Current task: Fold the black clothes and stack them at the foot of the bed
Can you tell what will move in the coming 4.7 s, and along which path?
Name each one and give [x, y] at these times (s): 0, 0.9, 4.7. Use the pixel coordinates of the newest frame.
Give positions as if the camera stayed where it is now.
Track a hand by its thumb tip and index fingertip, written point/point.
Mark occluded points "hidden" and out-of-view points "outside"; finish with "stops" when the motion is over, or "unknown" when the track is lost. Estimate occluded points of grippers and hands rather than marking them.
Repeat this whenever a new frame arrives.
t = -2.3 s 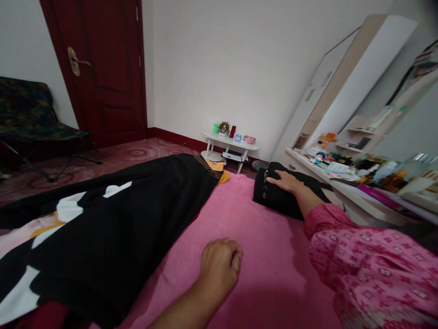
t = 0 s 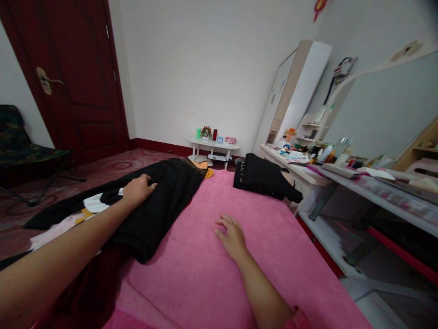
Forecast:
black sweater with orange lining: [156, 201] [183, 221] [233, 246]
left hand: [156, 184]/[151, 180] [248, 271]/[249, 243] [193, 169]/[193, 167]
right hand: [218, 230]/[216, 223] [240, 214]/[238, 212] [280, 205]/[279, 203]

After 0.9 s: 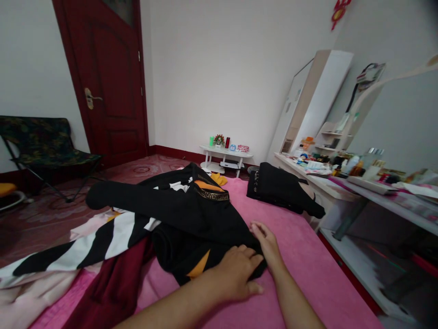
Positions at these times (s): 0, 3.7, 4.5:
black sweater with orange lining: [198, 227] [248, 258] [243, 271]
left hand: [265, 287]/[266, 256] [209, 176]/[209, 175] [196, 256]/[208, 261]
right hand: [255, 225]/[253, 223] [299, 218]/[298, 216] outside

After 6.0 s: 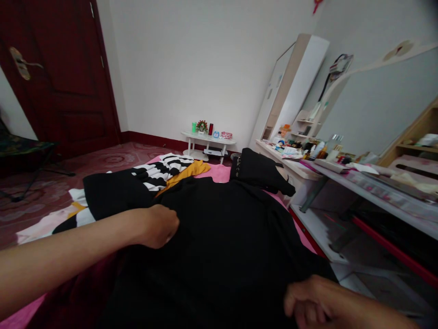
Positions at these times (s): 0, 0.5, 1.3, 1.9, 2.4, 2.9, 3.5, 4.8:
black sweater with orange lining: [222, 251] [224, 236] [224, 236] [221, 240] [220, 241] [218, 254] [218, 254] [230, 269]
left hand: [169, 235]/[168, 245] [228, 215]/[225, 202] [197, 189]/[200, 181] [197, 182]/[195, 178] [204, 177]/[204, 175] [209, 206]/[208, 196] [160, 282]/[180, 257] [212, 273]/[225, 246]
right hand: [296, 308]/[280, 300] [234, 207]/[233, 197] [250, 201]/[258, 198] [251, 201]/[257, 198] [251, 201]/[257, 198] [248, 201]/[255, 198] [261, 257]/[256, 239] [334, 271]/[331, 266]

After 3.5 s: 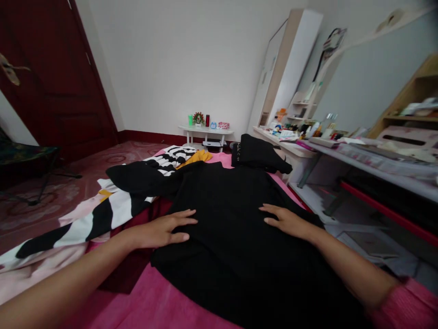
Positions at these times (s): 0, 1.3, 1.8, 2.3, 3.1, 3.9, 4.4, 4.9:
black sweater with orange lining: [229, 233] [239, 238] [238, 244] [241, 243] [232, 220] [239, 214] [238, 209] [238, 209]
left hand: [188, 237]/[199, 222] [227, 227]/[234, 210] [231, 222]/[233, 208] [231, 222]/[233, 208] [232, 199]/[229, 202] [233, 201]/[233, 197] [232, 200]/[234, 192] [235, 200]/[233, 190]
right hand: [264, 219]/[259, 207] [323, 223]/[321, 219] [270, 190]/[266, 176] [305, 242]/[300, 246] [239, 206]/[233, 193] [259, 180]/[263, 179] [258, 174]/[260, 174] unknown

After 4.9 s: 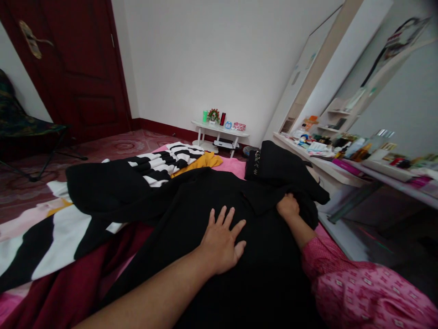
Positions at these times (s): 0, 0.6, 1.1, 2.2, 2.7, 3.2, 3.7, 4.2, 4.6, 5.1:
black sweater with orange lining: [250, 249] [252, 262] [253, 275] [208, 304] [220, 302] outside [225, 307] [229, 310] [231, 301] [274, 316]
left hand: [248, 243]/[247, 221] [248, 246]/[249, 228] [246, 242]/[244, 239] [163, 257]/[188, 218] [106, 156]/[103, 164] [418, 173]/[381, 165] [151, 285]/[163, 239] outside/[132, 284] outside outside

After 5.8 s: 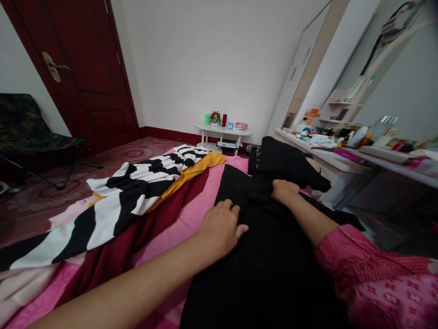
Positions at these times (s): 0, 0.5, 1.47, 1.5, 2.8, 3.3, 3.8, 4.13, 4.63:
black sweater with orange lining: [268, 245] [257, 236] [251, 244] [251, 244] [260, 289] [258, 273] [256, 260] [256, 260] [261, 252]
left hand: [250, 233]/[239, 219] [238, 226]/[234, 221] [237, 223]/[241, 209] [237, 223]/[241, 209] outside unknown
right hand: [272, 193]/[272, 187] [248, 185]/[250, 181] [225, 185]/[230, 178] [226, 186]/[230, 179] [234, 226]/[234, 209] [234, 227]/[234, 209] [238, 224]/[235, 211] [259, 215]/[246, 209] [323, 205]/[320, 192]

